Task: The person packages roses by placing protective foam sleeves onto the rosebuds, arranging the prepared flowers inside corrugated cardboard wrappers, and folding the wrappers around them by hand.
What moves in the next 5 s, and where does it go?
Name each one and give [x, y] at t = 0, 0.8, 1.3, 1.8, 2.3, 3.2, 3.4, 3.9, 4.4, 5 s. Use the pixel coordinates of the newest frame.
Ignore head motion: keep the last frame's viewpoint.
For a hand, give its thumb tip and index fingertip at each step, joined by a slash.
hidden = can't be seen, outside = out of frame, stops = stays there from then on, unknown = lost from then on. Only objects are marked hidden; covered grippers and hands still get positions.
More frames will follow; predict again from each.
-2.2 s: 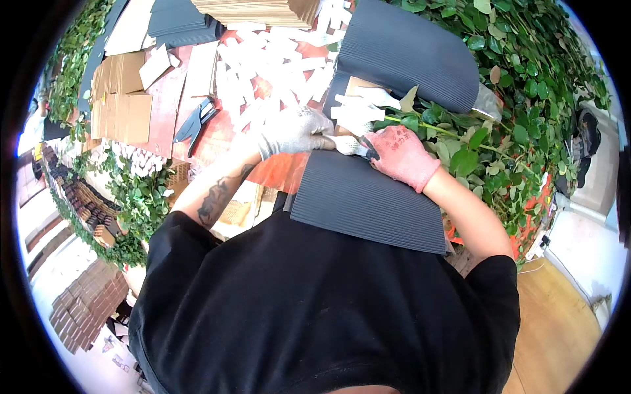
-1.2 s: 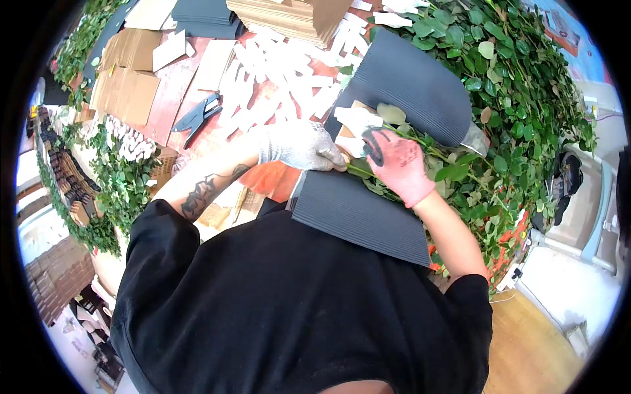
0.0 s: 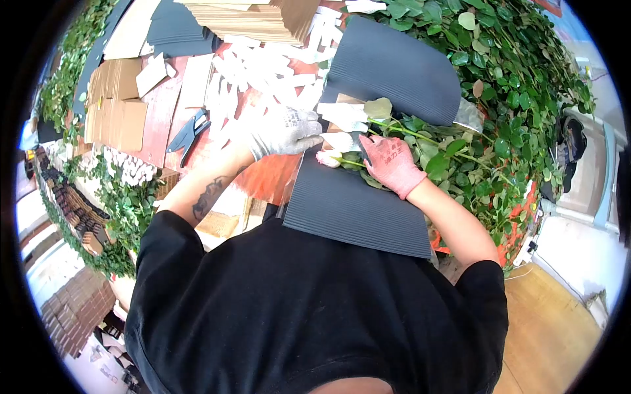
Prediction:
rose with white foam sleeve: [362, 115] [362, 115] [362, 115] [362, 115] [362, 115] [362, 114] [360, 109] [398, 93] [410, 36] [410, 36]
white foam sleeve: [337, 141] [269, 107] hidden hidden hidden hidden hidden hidden hidden hidden
white foam sleeve: hidden hidden hidden hidden hidden hidden hidden [363, 116] [351, 117] [345, 111]
left hand: [318, 143]/[316, 133] [261, 110]/[267, 100] [331, 174]/[336, 165] [336, 161]/[340, 150] [334, 145]/[342, 130] [338, 155]/[351, 140] [334, 157]/[349, 141] [333, 155]/[352, 139] [336, 159]/[350, 139] [330, 138]/[341, 125]
right hand: [366, 159]/[365, 136] [367, 156]/[360, 143] [369, 153]/[364, 137] [364, 152]/[367, 136] [370, 145]/[362, 124] [369, 140]/[360, 119] [368, 127]/[361, 106] [430, 128]/[428, 100] [374, 133]/[376, 110] [373, 134]/[368, 115]

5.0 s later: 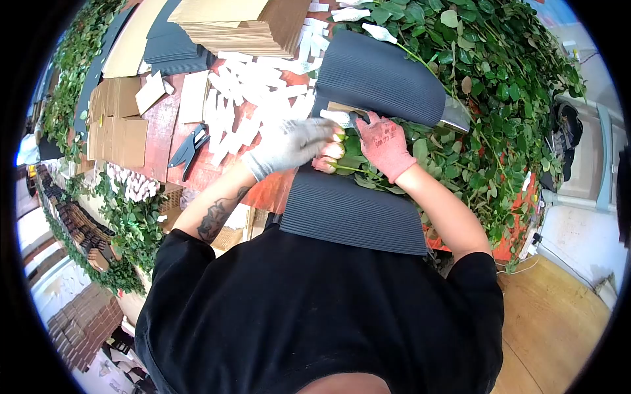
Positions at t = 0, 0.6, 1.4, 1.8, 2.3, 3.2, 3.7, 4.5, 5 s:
pale pink rose: [363, 14] [363, 14] [387, 36] [458, 31] [350, 110] stops
white foam sleeve: [335, 117] [319, 111] hidden hidden hidden hidden hidden hidden hidden
white foam sleeve: [350, 15] [350, 15] [375, 31] [434, 22] [340, 106] [337, 108] [337, 108] [299, 111] hidden
left hand: [323, 145]/[333, 131] [290, 107]/[295, 100] [337, 162]/[347, 126] [335, 158]/[343, 127] [333, 160]/[336, 137] [315, 101]/[310, 107] [330, 102]/[322, 113] [295, 120]/[302, 106] [336, 155]/[348, 131]
right hand: [366, 138]/[359, 120] [369, 134]/[359, 116] [388, 41]/[397, 44] [478, 62]/[474, 30] [369, 133]/[360, 110] [369, 127]/[362, 111] [370, 124]/[361, 106] [369, 126]/[359, 106] [371, 128]/[358, 112]

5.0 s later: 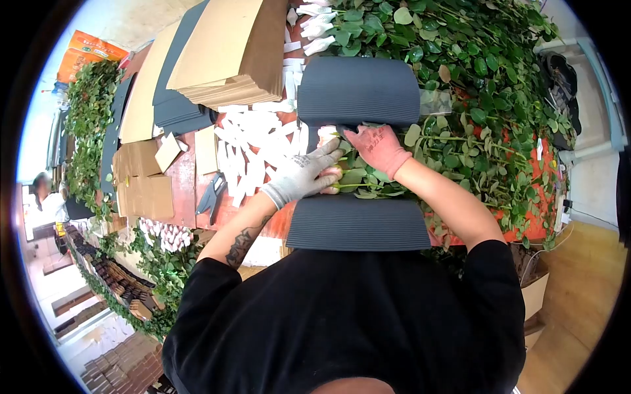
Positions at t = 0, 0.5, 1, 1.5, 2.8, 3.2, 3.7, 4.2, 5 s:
dark gray corrugated wrapper: [360, 199] [364, 155] [338, 186] [365, 166] [362, 168] [359, 178] [360, 155] stops
small brown cardboard piece: [168, 152] [168, 152] [168, 152] [168, 152] [347, 156] [363, 165] [340, 159] stops
left hand: [333, 174]/[340, 151] [302, 154]/[301, 147] [301, 213]/[309, 158] [251, 185]/[263, 168] [324, 187]/[335, 181] [334, 206]/[336, 199] [329, 206]/[326, 201] [331, 211]/[329, 197] [333, 207]/[336, 179]
right hand: [360, 143]/[347, 132] [415, 66]/[424, 55] [489, 213]/[442, 205] [344, 174]/[333, 154] [358, 180]/[350, 159] [368, 163]/[358, 160] [345, 158]/[352, 157] [352, 154]/[358, 157] [364, 33]/[358, 11]

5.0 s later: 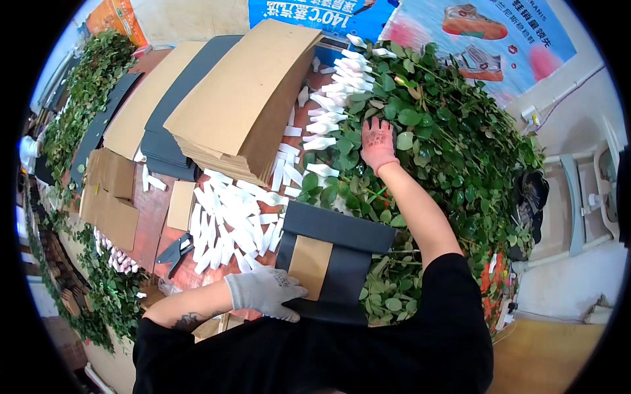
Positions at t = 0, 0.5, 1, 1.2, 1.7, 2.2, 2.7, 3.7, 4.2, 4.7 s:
bunch of sleeved roses: hidden hidden hidden [394, 105] [483, 112] [470, 133] [517, 120] [532, 164] [509, 221] [564, 287]
long-stemmed rose with white sleeve: hidden hidden hidden hidden [432, 71] [390, 109] [388, 132] [382, 175] stops
left hand: [297, 318]/[302, 291] [302, 298]/[309, 275] [281, 293]/[289, 270] [272, 284]/[276, 262] [321, 293]/[336, 258] [420, 121]/[414, 110] [372, 71]/[348, 47] [473, 159]/[478, 119] [499, 205]/[506, 188] [394, 87]/[388, 84]
right hand: [365, 144]/[368, 120] [376, 136]/[379, 125] [375, 111]/[391, 89] [389, 109]/[393, 95] [486, 121]/[486, 104] [486, 142]/[487, 116] [533, 128]/[528, 113] [526, 160]/[545, 149] [506, 200]/[514, 181] [560, 279]/[568, 273]

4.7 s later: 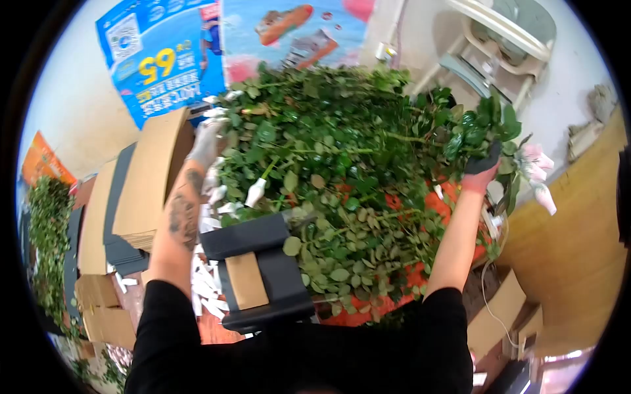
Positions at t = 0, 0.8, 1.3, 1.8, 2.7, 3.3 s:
bunch of sleeved roses: [498, 148] [406, 165] [270, 262] [279, 275] [278, 277] [262, 284]
left hand: [223, 120]/[223, 120] [245, 327]/[241, 302] [250, 325]/[246, 311] [226, 290]/[219, 274] [228, 306]/[228, 298] [228, 307]/[231, 294]
right hand: [485, 144]/[491, 134] [379, 201]/[373, 171] [276, 267]/[265, 246] [279, 302]/[271, 284] [283, 351]/[284, 348] [263, 288]/[254, 277]

